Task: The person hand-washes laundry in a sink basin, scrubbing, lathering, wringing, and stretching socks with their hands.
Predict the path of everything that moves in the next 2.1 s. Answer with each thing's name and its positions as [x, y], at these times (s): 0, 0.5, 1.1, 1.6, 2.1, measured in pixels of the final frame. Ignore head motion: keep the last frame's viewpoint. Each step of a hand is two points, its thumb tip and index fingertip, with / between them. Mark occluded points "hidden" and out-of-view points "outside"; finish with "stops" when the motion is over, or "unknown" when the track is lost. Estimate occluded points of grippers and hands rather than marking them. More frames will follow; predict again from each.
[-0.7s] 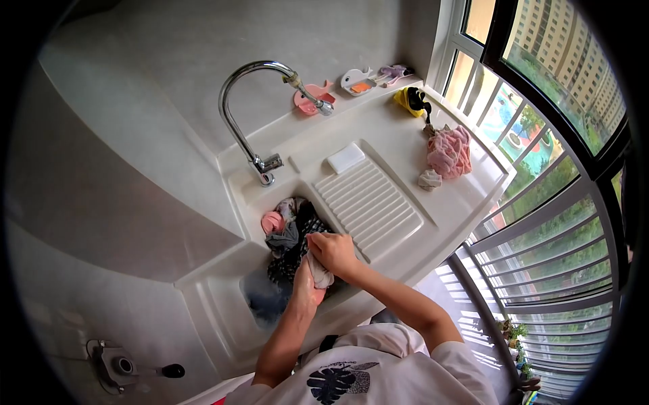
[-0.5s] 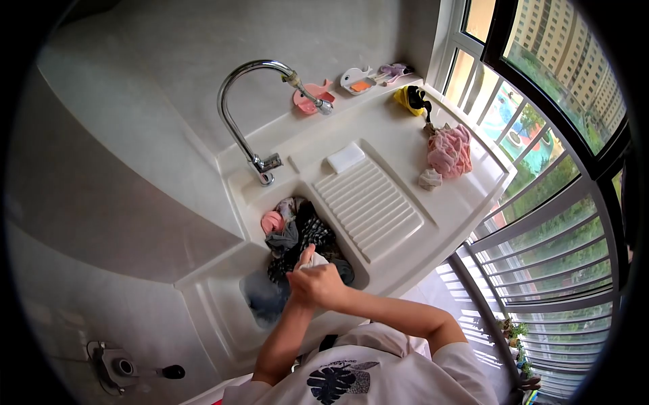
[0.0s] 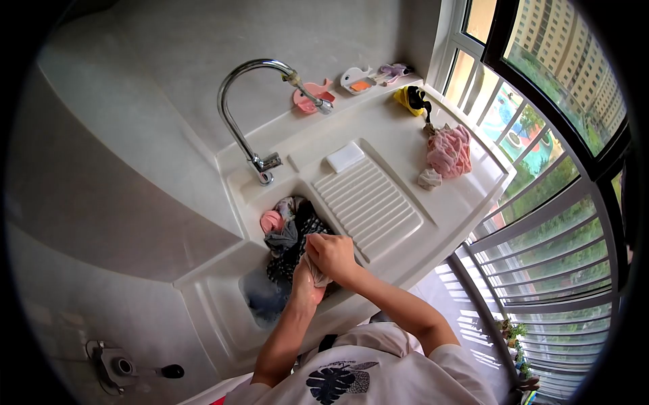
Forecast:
white sock: [317, 272] [320, 263] [321, 263] [321, 262] [316, 255]
left hand: [305, 248]/[314, 256] [318, 253]/[326, 254] [317, 253]/[327, 247] [317, 258]/[326, 258] [292, 248]/[309, 244]
right hand: [304, 256]/[308, 254] [299, 281]/[306, 280] [307, 263]/[314, 264] [302, 283]/[306, 281] [333, 244]/[329, 239]

